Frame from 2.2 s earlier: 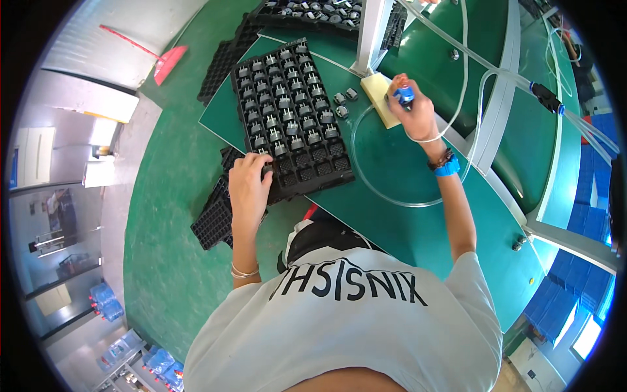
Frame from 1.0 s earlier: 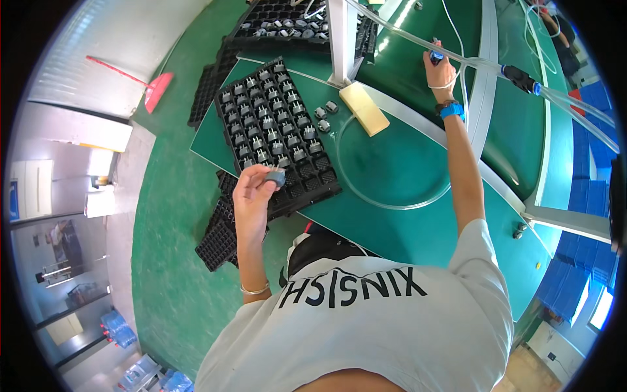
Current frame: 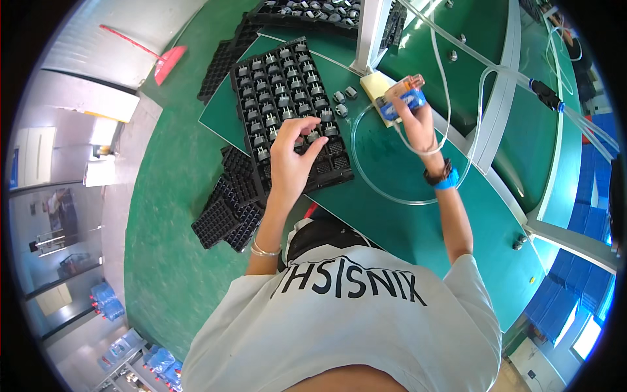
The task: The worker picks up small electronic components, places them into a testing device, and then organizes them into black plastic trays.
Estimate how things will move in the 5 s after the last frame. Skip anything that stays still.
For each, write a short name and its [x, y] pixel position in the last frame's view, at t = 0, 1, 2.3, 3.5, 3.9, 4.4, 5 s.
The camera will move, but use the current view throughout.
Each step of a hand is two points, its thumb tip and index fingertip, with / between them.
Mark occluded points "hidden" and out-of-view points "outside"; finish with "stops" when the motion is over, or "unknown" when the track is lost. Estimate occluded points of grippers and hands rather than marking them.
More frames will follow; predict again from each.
blue and brass pneumatic tool: [404, 98] [431, 63] [409, 93] [396, 91] [372, 76] [344, 64] [367, 129]
small grey two-pin plug: [382, 103] hidden [458, 43] stops
small grey two-pin plug: [330, 129] [309, 138] [389, 97] hidden hidden hidden [331, 77]
small grey two-pin plug: [312, 136] [312, 136] [312, 136] [313, 139] [314, 146] [315, 144] [349, 151]
left hand: [326, 143]/[320, 126] [302, 139]/[308, 128] [298, 148]/[291, 130] [309, 144]/[310, 135] [309, 145]/[311, 136] [314, 152]/[305, 136] [347, 159]/[343, 142]
right hand: [391, 104]/[386, 94] [421, 59]/[429, 54] [399, 96]/[398, 86] [384, 96]/[394, 85] [357, 80]/[365, 67] [330, 72]/[337, 58] [369, 110]/[353, 107]

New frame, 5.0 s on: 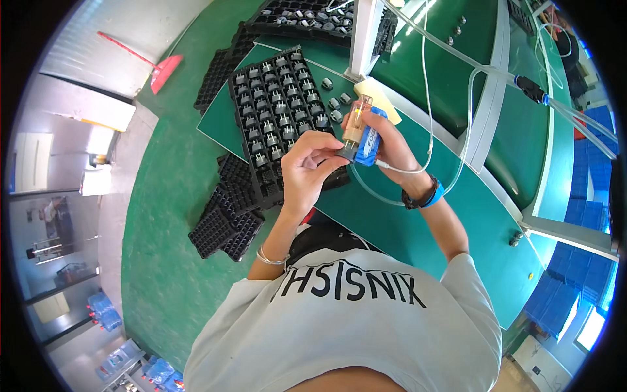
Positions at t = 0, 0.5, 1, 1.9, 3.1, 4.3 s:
blue and brass pneumatic tool: [363, 132] [377, 132] [392, 95] [390, 94] [386, 96] [386, 98]
small grey two-pin plug: [347, 153] [363, 147] hidden hidden hidden hidden
small grey two-pin plug: hidden hidden [293, 150] [292, 146] [309, 153] hidden
left hand: [344, 161]/[340, 145] [349, 168]/[338, 144] [298, 155]/[296, 142] [288, 150]/[286, 141] [301, 149]/[307, 144] unknown
right hand: [365, 113]/[349, 111] [388, 109]/[368, 108] [384, 100]/[391, 81] [381, 101]/[390, 85] [372, 108]/[385, 95] [371, 104]/[385, 86]

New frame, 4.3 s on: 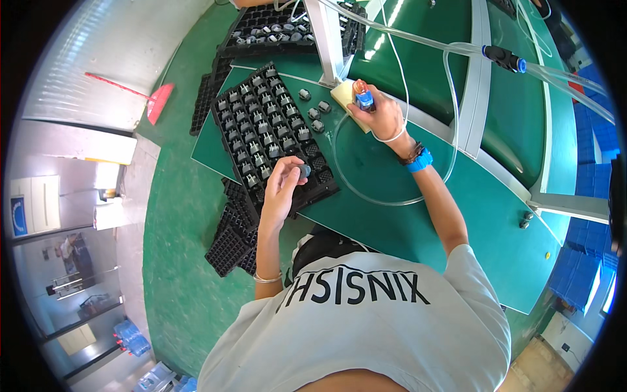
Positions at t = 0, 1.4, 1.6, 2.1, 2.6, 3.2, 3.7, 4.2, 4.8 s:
blue and brass pneumatic tool: [363, 98] [368, 89] [415, 56] [379, 102] [352, 157] [372, 96] [368, 96] [424, 50] [342, 140]
small grey two-pin plug: hidden [310, 176] [303, 179] [295, 174] [310, 189] hidden hidden hidden [405, 48]
small grey two-pin plug: [265, 172] [265, 172] [265, 172] [265, 172] [265, 172] [265, 174] [264, 175] [265, 167] [323, 169]
right hand: [349, 107]/[361, 86] [357, 91]/[366, 78] [400, 54]/[411, 47] [378, 86]/[368, 87] [351, 146]/[334, 145] [362, 103]/[368, 84] [355, 105]/[366, 82] [414, 49]/[424, 39] [342, 130]/[324, 132]

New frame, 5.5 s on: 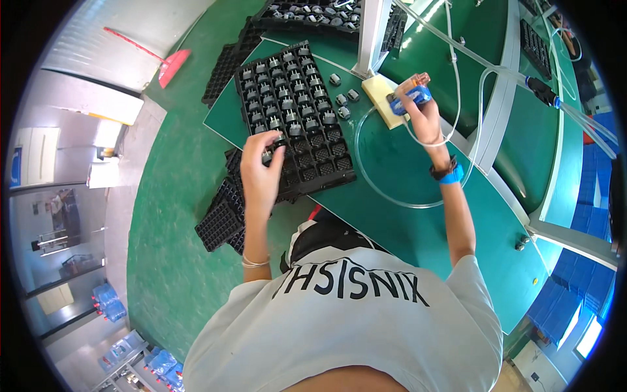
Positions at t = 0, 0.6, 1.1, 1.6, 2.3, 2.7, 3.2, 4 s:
blue and brass pneumatic tool: [410, 95] [393, 93] [427, 65] [437, 68] [404, 97] [396, 92] stops
small grey two-pin plug: [392, 99] hidden hidden hidden [451, 52] [451, 52] [451, 52] hidden
small grey two-pin plug: [266, 156] [261, 154] [279, 152] [341, 150] [384, 99] hidden hidden hidden
left hand: [283, 153]/[278, 136] [261, 159]/[259, 150] [273, 155]/[273, 141] [333, 160]/[327, 140] [325, 141]/[314, 124] [306, 133]/[302, 123] [305, 132]/[301, 122] [397, 270]/[400, 259]
right hand: [400, 99]/[399, 93] [380, 101]/[393, 80] [415, 62]/[421, 59] [426, 59]/[428, 56] [389, 108]/[386, 101] [387, 98]/[392, 80] [386, 102]/[394, 86] [381, 104]/[398, 84]

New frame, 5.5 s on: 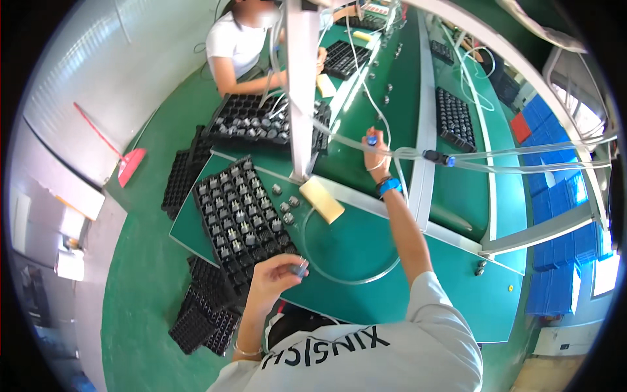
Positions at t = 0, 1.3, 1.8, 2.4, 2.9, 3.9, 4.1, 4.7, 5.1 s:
blue and brass pneumatic tool: [372, 139] [326, 246] [327, 234] [333, 191] [331, 191] [322, 213] [318, 227] [332, 191] [330, 193]
small grey two-pin plug: [301, 270] [313, 266] [313, 252] hidden hidden [358, 152] [358, 152] [358, 152] hidden
small grey two-pin plug: [251, 238] [251, 238] [251, 238] [251, 241] [250, 239] [298, 246] [306, 248] hidden hidden
left hand: [301, 276]/[303, 263] [320, 272]/[309, 254] [308, 257]/[304, 243] [253, 246]/[250, 236] [248, 242]/[248, 236] [300, 254]/[293, 240] [307, 256]/[300, 242] [294, 249]/[281, 232] [285, 252]/[279, 240]
right hand: [365, 139]/[372, 134] [331, 231]/[314, 233] [328, 223]/[316, 222] [325, 197]/[330, 178] [319, 201]/[330, 178] [327, 194]/[312, 194] [320, 217]/[304, 219] [324, 194]/[331, 183] [322, 203]/[331, 176]

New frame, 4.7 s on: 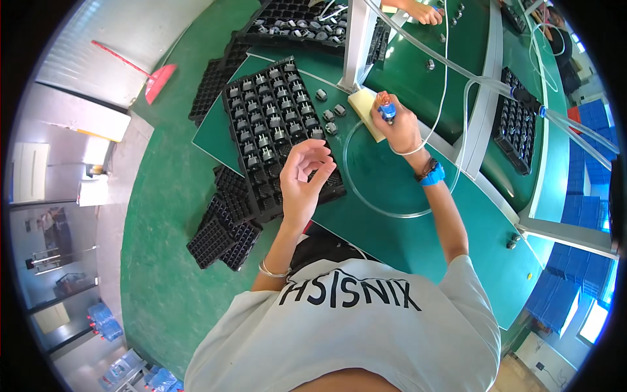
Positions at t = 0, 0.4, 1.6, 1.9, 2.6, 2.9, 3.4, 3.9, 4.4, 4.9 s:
black tray full of plugs: [515, 121] [515, 121] [515, 121] [525, 152] [533, 186] [527, 234] [493, 266] [296, 145] [269, 129] [272, 126]
left hand: [333, 165]/[322, 143] [323, 167]/[317, 152] [349, 170]/[352, 168] [361, 178]/[366, 177] [483, 136]/[492, 155] [499, 175]/[507, 186] [457, 229]/[467, 207] [231, 121]/[249, 115] [216, 109]/[219, 108] [331, 173]/[328, 163]
right hand: [375, 110]/[385, 100] [371, 119]/[386, 92] [495, 176]/[490, 166] [510, 176]/[500, 170] [503, 210]/[499, 208] [492, 270]/[487, 266] [501, 323]/[501, 290] [335, 196]/[339, 182] [381, 190]/[374, 194] [392, 131]/[396, 101]

